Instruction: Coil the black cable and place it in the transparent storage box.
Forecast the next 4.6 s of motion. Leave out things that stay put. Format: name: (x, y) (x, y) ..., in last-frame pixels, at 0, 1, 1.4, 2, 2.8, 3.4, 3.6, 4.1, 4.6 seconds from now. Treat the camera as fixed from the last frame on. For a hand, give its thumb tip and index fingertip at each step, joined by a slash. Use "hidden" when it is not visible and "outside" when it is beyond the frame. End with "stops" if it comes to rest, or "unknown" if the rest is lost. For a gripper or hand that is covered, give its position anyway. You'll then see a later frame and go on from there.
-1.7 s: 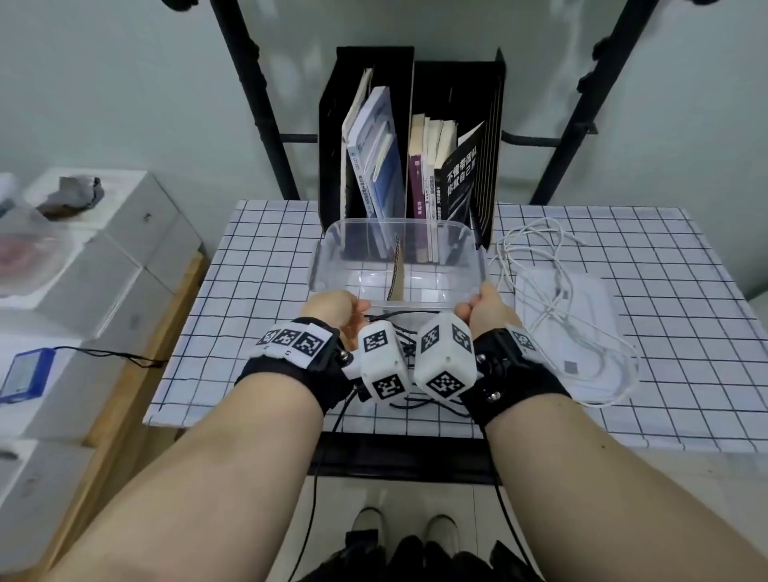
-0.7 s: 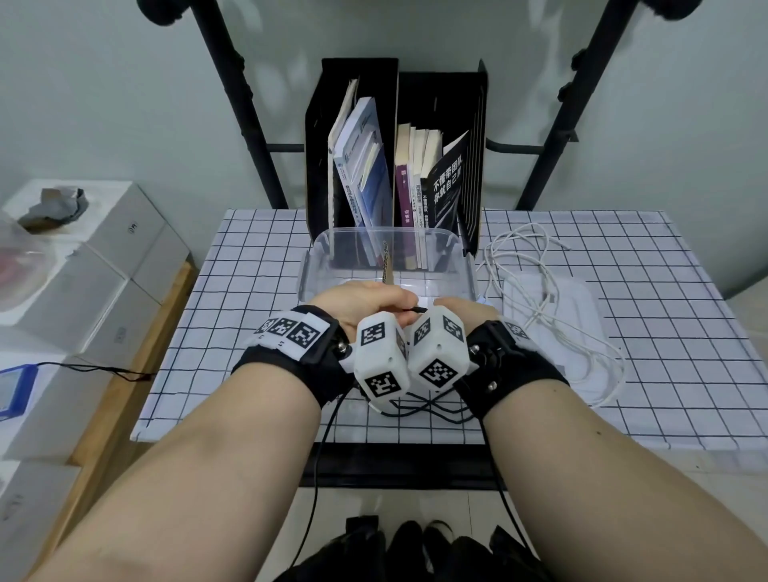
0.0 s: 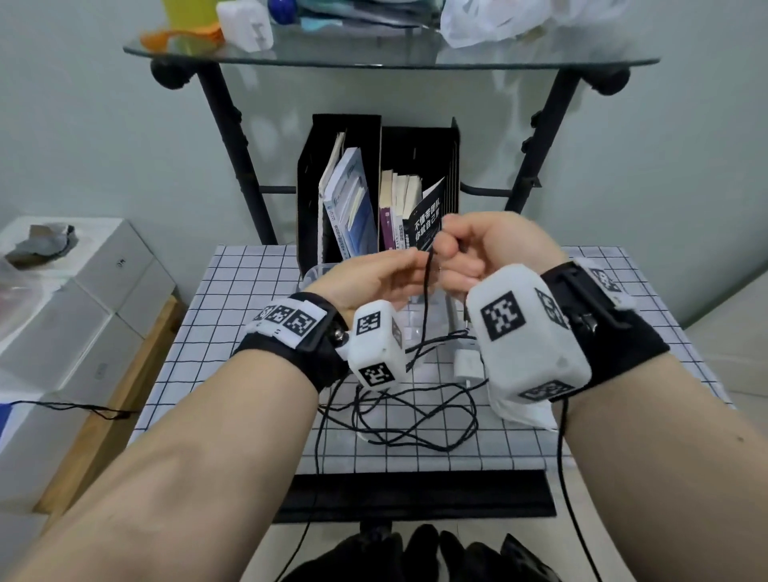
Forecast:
black cable: (420, 360) (414, 337) (399, 331) (391, 317) (402, 279) (398, 268) (401, 272) (394, 239) (402, 231)
left hand: (424, 256)/(439, 267) (407, 279)/(413, 282) (408, 285)/(416, 274) (367, 290)/(379, 293) (385, 283)/(397, 277) (364, 260)/(363, 262) (366, 264)/(357, 261) (372, 264)/(352, 242) (363, 218)/(361, 203)
right hand: (440, 233)/(452, 241) (434, 196)/(422, 199) (386, 235)/(383, 252) (392, 244)/(427, 238) (437, 165)/(434, 174) (446, 176)/(438, 182) (459, 182)/(444, 187) (449, 170)/(440, 171) (447, 142)/(442, 145)

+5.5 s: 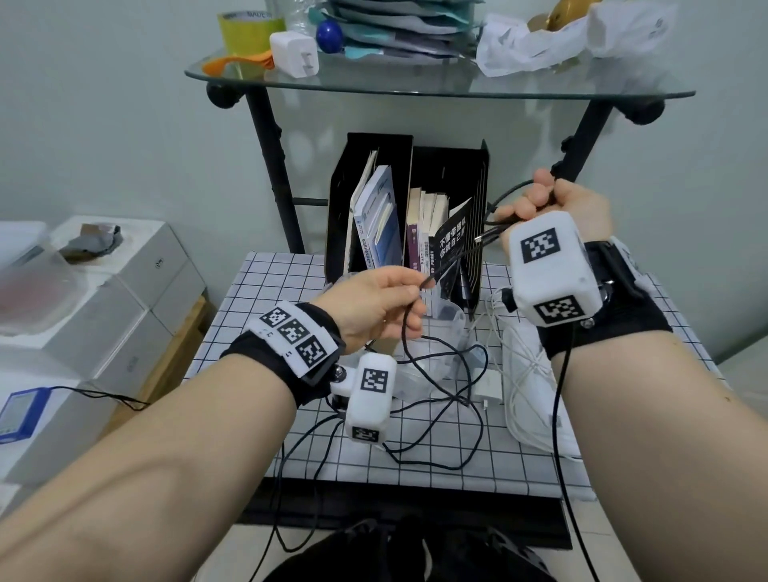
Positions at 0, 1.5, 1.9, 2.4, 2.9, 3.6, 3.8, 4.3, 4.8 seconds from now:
black cable: (454, 270) (424, 284) (431, 306) (435, 273) (472, 243) (497, 238) (475, 260) (425, 281) (508, 219)
left hand: (416, 291)/(432, 287) (420, 239)/(432, 260) (439, 249)/(440, 277) (420, 222)/(418, 251) (431, 253)/(448, 282) (434, 282)/(450, 289) (444, 269)/(460, 276) (431, 228)/(430, 238) (418, 292)/(430, 302)
right hand: (539, 190)/(537, 177) (447, 229)/(450, 258) (442, 245)/(441, 276) (464, 230)/(481, 272) (517, 209)/(525, 226) (549, 181)/(527, 180) (474, 209)/(461, 223) (441, 227)/(445, 265) (562, 182)/(552, 199)

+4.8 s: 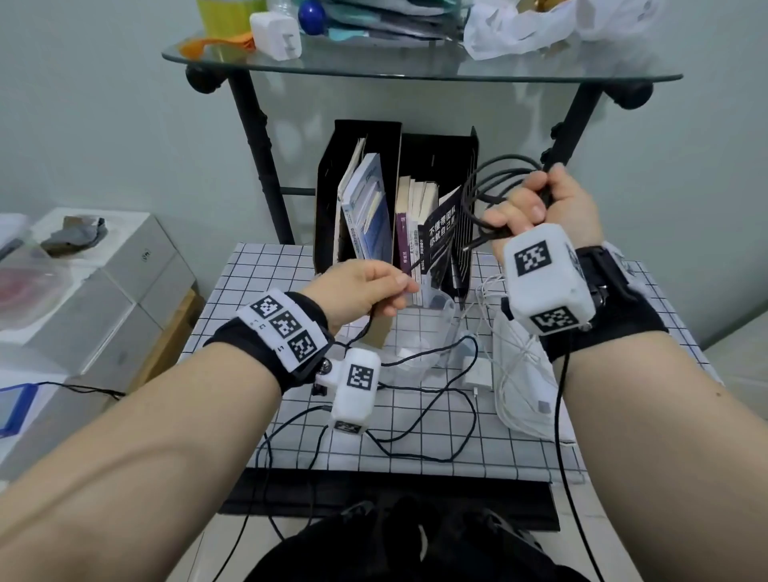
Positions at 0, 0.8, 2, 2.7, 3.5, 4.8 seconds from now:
black cable: (494, 204) (461, 256) (494, 209) (440, 278) (437, 264) (476, 247)
left hand: (406, 280)/(418, 290) (429, 258)/(443, 251) (414, 313)/(433, 313) (420, 260)/(417, 255) (398, 286)/(402, 286) (431, 310)/(455, 314)
right hand: (549, 166)/(538, 183) (450, 225)/(442, 234) (530, 158)/(512, 160) (420, 242)/(424, 268) (447, 214)/(450, 246) (472, 201)/(475, 204)

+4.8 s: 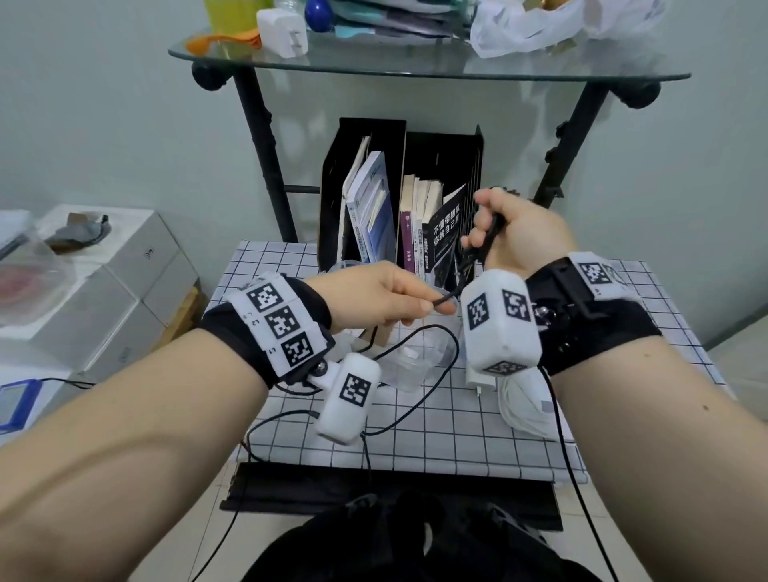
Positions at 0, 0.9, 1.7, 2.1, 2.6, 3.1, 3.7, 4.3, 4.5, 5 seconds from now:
black cable: (482, 246) (426, 305) (521, 209) (484, 251) (436, 294) (447, 285) (452, 281) (448, 266) (442, 268) (420, 286)
left hand: (437, 309)/(462, 312) (433, 250)/(416, 260) (402, 306)/(413, 312) (424, 284)/(436, 294) (426, 265)/(420, 264) (398, 273)/(398, 275) (386, 264)/(386, 265) (403, 316)/(401, 326) (389, 244)/(382, 234) (383, 215)/(391, 240)
right hand: (479, 200)/(482, 203) (414, 252)/(440, 284) (571, 180)/(555, 193) (489, 209)/(486, 211) (416, 246)/(417, 277) (437, 256)/(442, 268) (459, 257)/(462, 263) (455, 238)/(457, 245) (448, 234)/(449, 246) (426, 244)/(437, 267)

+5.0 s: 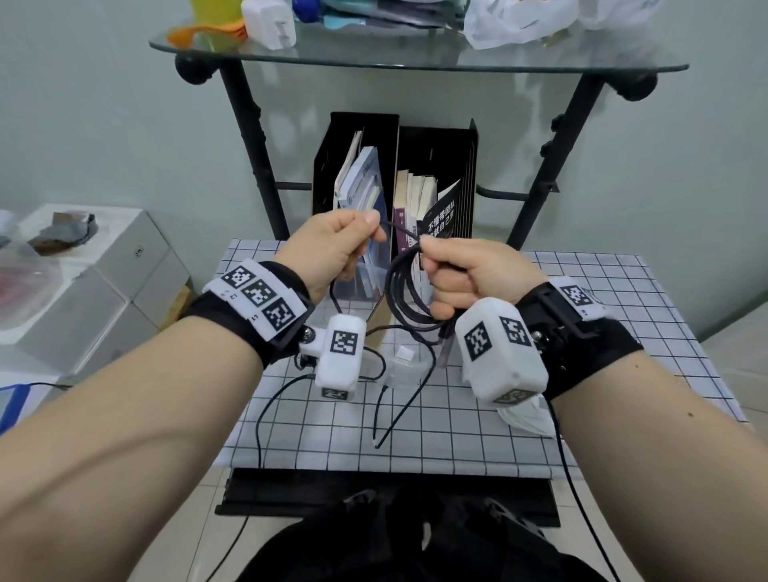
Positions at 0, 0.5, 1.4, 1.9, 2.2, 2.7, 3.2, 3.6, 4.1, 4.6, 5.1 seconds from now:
black cable: (415, 286) (459, 224) (446, 279) (411, 293) (420, 263) (421, 287) (470, 230) (495, 229) (446, 273) (406, 312) (432, 265)
left hand: (376, 213)/(384, 239) (404, 299)/(419, 294) (419, 268)/(434, 266) (398, 243)/(412, 244) (412, 224)/(419, 246) (425, 243)/(422, 265) (395, 276)/(414, 287) (408, 305)/(425, 304) (440, 280)/(431, 293) (419, 262)/(395, 258) (384, 247)/(392, 261)
right hand: (421, 243)/(432, 267) (503, 175)/(491, 206) (420, 253)/(423, 262) (423, 229)/(428, 270) (449, 198)/(443, 241) (425, 236)/(431, 268) (513, 187)/(512, 224) (533, 207)/(527, 227) (436, 241)/(435, 255) (399, 241)/(414, 280) (450, 203)/(463, 245)

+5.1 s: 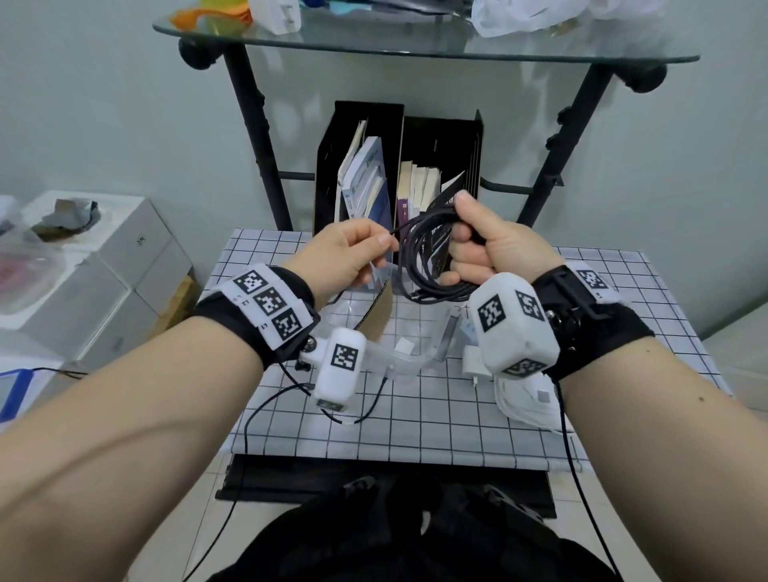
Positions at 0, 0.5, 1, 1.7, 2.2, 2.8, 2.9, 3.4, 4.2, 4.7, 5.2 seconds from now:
black cable: (434, 254) (484, 225) (510, 216) (472, 248) (425, 282) (418, 299) (423, 291) (461, 242) (488, 248) (423, 291) (409, 296)
left hand: (387, 237)/(395, 250) (384, 283)/(396, 280) (369, 300)/(373, 296) (430, 298)/(444, 298) (425, 252)/(415, 247) (416, 244)/(412, 250) (409, 242)/(403, 252) (398, 286)/(420, 281) (419, 320)/(439, 321) (438, 267)/(443, 281) (413, 229)/(413, 238)
right hand: (455, 192)/(466, 235) (526, 174)/(516, 215) (571, 177)/(548, 213) (481, 215)/(478, 221) (429, 224)/(419, 260) (413, 255)/(430, 274) (424, 246)/(438, 268) (492, 196)/(496, 224) (501, 228)/(504, 228) (419, 252)/(418, 258) (410, 238)/(410, 271)

